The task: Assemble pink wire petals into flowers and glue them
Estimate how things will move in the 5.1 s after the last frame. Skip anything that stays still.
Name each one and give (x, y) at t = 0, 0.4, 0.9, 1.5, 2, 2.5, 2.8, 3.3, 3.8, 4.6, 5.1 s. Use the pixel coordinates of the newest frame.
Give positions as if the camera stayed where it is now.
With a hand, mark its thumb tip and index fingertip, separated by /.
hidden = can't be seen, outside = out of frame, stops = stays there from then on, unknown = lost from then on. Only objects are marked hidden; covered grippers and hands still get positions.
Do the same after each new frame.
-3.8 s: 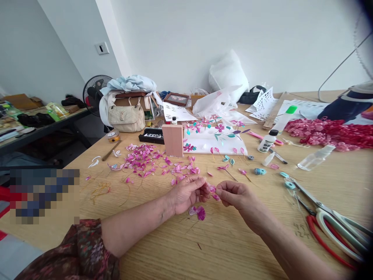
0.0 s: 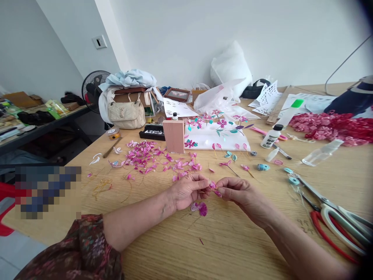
left hand: (212, 184)/(206, 186) (210, 179)/(212, 185) (211, 182)/(211, 187) (212, 181)/(209, 183) (211, 181)/(209, 183) (213, 181)/(209, 184) (213, 181)/(210, 184) (207, 174)/(211, 180) (212, 180)/(212, 180) stops

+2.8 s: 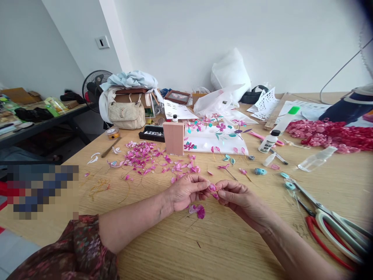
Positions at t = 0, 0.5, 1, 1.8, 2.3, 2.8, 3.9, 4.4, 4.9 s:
left hand: (211, 184)/(208, 187) (206, 176)/(210, 182) (210, 182)/(210, 183) (212, 184)/(210, 184) (212, 183)/(211, 182) (212, 185)/(212, 185) (215, 185)/(213, 186) stops

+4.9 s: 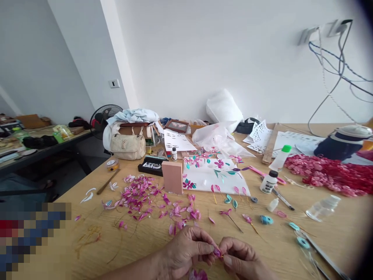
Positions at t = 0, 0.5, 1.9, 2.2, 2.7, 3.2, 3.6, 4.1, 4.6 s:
small pink petal flower on a wire stem: (217, 253) (217, 255) (210, 228) stops
left hand: (217, 249)/(215, 248) (216, 251)/(215, 249) (209, 226)/(210, 225) (209, 226)/(211, 225) (209, 228)/(211, 226) (209, 229)/(210, 224) (209, 228)/(208, 227) stops
right hand: (224, 260)/(221, 258) (225, 262)/(220, 260) (216, 234)/(215, 233) (216, 234)/(216, 235) stops

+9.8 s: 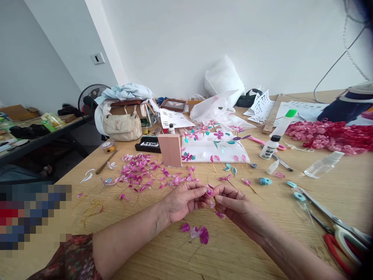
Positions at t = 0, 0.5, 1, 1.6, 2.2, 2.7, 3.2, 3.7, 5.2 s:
left hand: (208, 190)/(210, 192) (207, 190)/(207, 193) (206, 187)/(207, 192) (206, 190)/(203, 190) (207, 189)/(204, 191) (207, 190)/(205, 192) (199, 178)/(205, 191) (207, 189)/(205, 193) (206, 187)/(207, 192)

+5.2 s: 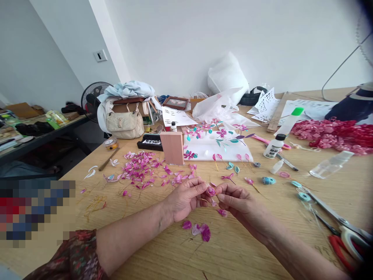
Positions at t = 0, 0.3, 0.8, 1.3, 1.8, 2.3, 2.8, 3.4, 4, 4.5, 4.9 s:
small pink petal flower on a wire stem: (210, 191) (210, 193) (212, 190) (212, 188) (209, 185) (208, 184) (208, 183) (212, 188) (283, 195) (278, 194) (276, 193)
left hand: (208, 185)/(209, 190) (210, 189)/(205, 191) (203, 179)/(208, 188) (210, 190)/(208, 189) (206, 185)/(206, 184) (205, 185)/(205, 184) (205, 183)/(205, 183) (211, 189)/(210, 190) (225, 206)/(221, 206) (225, 241)/(211, 251) (217, 235)/(203, 243)
right hand: (217, 195)/(218, 197) (216, 197)/(217, 199) (218, 194)/(219, 196) (217, 192)/(218, 192) (220, 190)/(219, 190) (218, 191)/(221, 196) (219, 191)/(220, 196) (219, 196)/(222, 200) (294, 201)/(297, 212) (293, 198)/(293, 208) (288, 199)/(288, 206)

